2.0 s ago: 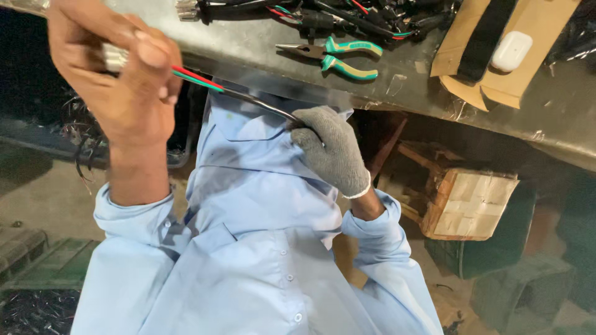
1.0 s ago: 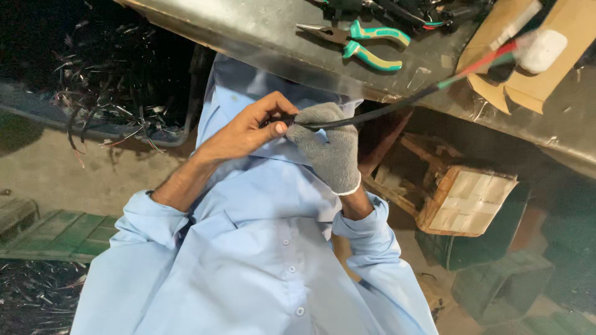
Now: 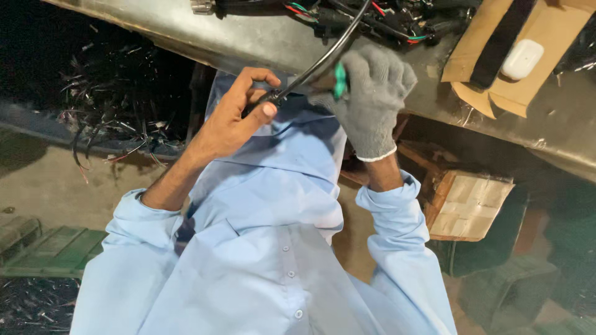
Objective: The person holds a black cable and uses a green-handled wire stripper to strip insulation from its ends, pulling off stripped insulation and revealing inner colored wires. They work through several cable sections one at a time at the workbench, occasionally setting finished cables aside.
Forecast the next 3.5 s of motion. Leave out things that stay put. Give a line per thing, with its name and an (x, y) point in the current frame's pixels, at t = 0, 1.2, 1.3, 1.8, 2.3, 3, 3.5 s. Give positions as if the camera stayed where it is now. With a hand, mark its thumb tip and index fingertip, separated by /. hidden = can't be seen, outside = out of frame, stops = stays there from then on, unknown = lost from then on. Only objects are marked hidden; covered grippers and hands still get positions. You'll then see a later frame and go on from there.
green-handled pliers: (339, 82) (301, 141) (300, 142) (297, 136) (293, 126) (307, 137) (298, 129)
black cable with switch and connector: (333, 50) (341, 83) (340, 84) (339, 81) (340, 79) (349, 101) (345, 80)
left hand: (274, 107)/(275, 85) (284, 130)/(271, 106) (285, 131)/(273, 107) (286, 124)/(275, 99) (282, 115)/(275, 88) (285, 127)/(287, 116) (287, 120)/(273, 97)
right hand: (322, 96)/(347, 67) (288, 149)/(296, 135) (287, 150)/(300, 140) (285, 140)/(296, 131) (278, 128)/(288, 123) (289, 135)/(297, 121) (285, 136)/(290, 121)

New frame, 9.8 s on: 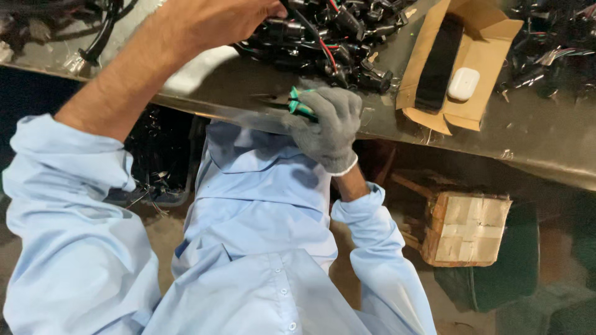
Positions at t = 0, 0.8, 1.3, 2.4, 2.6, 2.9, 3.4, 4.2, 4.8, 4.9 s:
green-handled pliers: (295, 102) (300, 101) (300, 101) (300, 101) (300, 101) (300, 101) (299, 100) (300, 162) (295, 165) (295, 163)
black cable with switch and connector: hidden (269, 151) (318, 113) (339, 142) (340, 142) (332, 128) (320, 102) (323, 129) (323, 142) (317, 133)
right hand: (282, 114)/(308, 90) (288, 167)/(287, 157) (300, 142)/(292, 144) (289, 164)/(293, 152) (289, 165)/(294, 154) (291, 161)/(297, 149) (309, 129)/(311, 109) (285, 159)/(289, 149) (287, 170)/(286, 154) (285, 170)/(287, 154)

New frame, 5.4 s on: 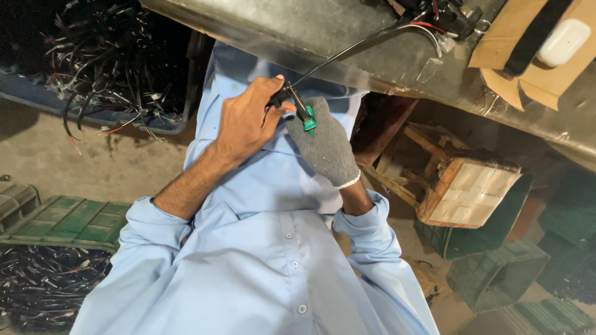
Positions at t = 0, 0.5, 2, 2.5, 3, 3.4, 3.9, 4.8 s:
green-handled pliers: (306, 116) (305, 112) (310, 103) (342, 20) (351, 22) stops
black cable with switch and connector: (348, 48) (349, 45) (226, 94) outside hidden hidden hidden hidden
black cable with switch and connector: hidden hidden hidden hidden outside (317, 76) (304, 103) (401, 97)
left hand: (292, 107)/(281, 79) (289, 101)/(282, 75) (251, 85)/(232, 66) outside outside (295, 79)/(295, 42) (267, 79)/(248, 61) (301, 116)/(303, 98)
right hand: (292, 124)/(307, 110) (290, 117)/(303, 107) (298, 107)/(305, 84) (317, 31)/outside (374, 40)/(449, 12) (346, 109)/(352, 92) (316, 115)/(314, 97) (308, 113)/(320, 94)

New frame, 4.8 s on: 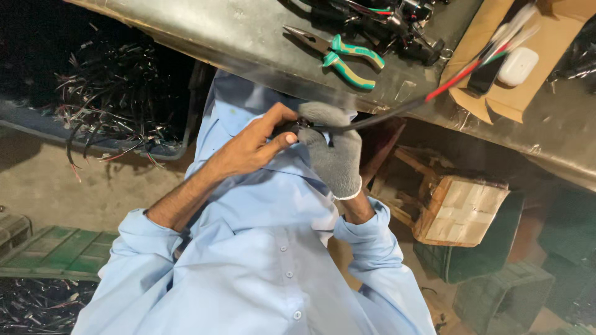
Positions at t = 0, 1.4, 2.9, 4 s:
green-handled pliers: (332, 52) (333, 51) (302, 131) (290, 122)
black cable with switch and connector: (384, 116) (345, 61) (345, 94) (338, 72)
left hand: (294, 136)/(296, 121) (278, 114)/(273, 80) (280, 140)/(276, 117) (279, 115)/(269, 90)
right hand: (301, 133)/(311, 116) (335, 81)/(351, 58) (285, 132)/(290, 116) (274, 127)/(287, 122)

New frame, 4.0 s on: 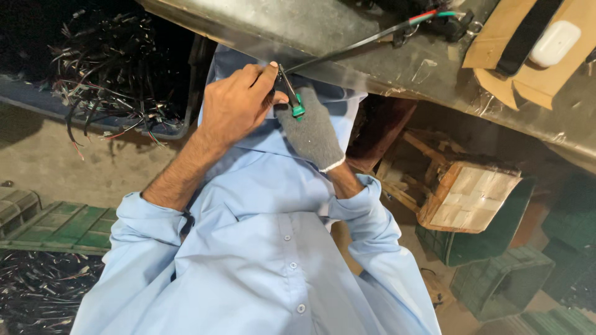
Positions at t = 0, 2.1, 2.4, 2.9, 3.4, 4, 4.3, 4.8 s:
green-handled pliers: (296, 103) (349, 40) (349, 40) (349, 40) (349, 40) (349, 40) (349, 40) (345, 81)
black cable with switch and connector: hidden (431, 31) (311, 76) (302, 103) (382, 93) (373, 83) (370, 79) (342, 40)
left hand: (284, 95)/(274, 68) (365, 91)/(366, 52) (291, 74)/(281, 42) (269, 72)/(251, 60) (293, 122)/(292, 99) (296, 119)/(300, 103) (302, 117)/(307, 101) (280, 95)/(277, 67)
right hand: (278, 108)/(293, 102) (404, 82)/(463, 55) (349, 104)/(348, 86) (314, 115)/(311, 101) (322, 105)/(317, 95) (303, 116)/(309, 105) (304, 110)/(309, 101) (324, 74)/(354, 55)

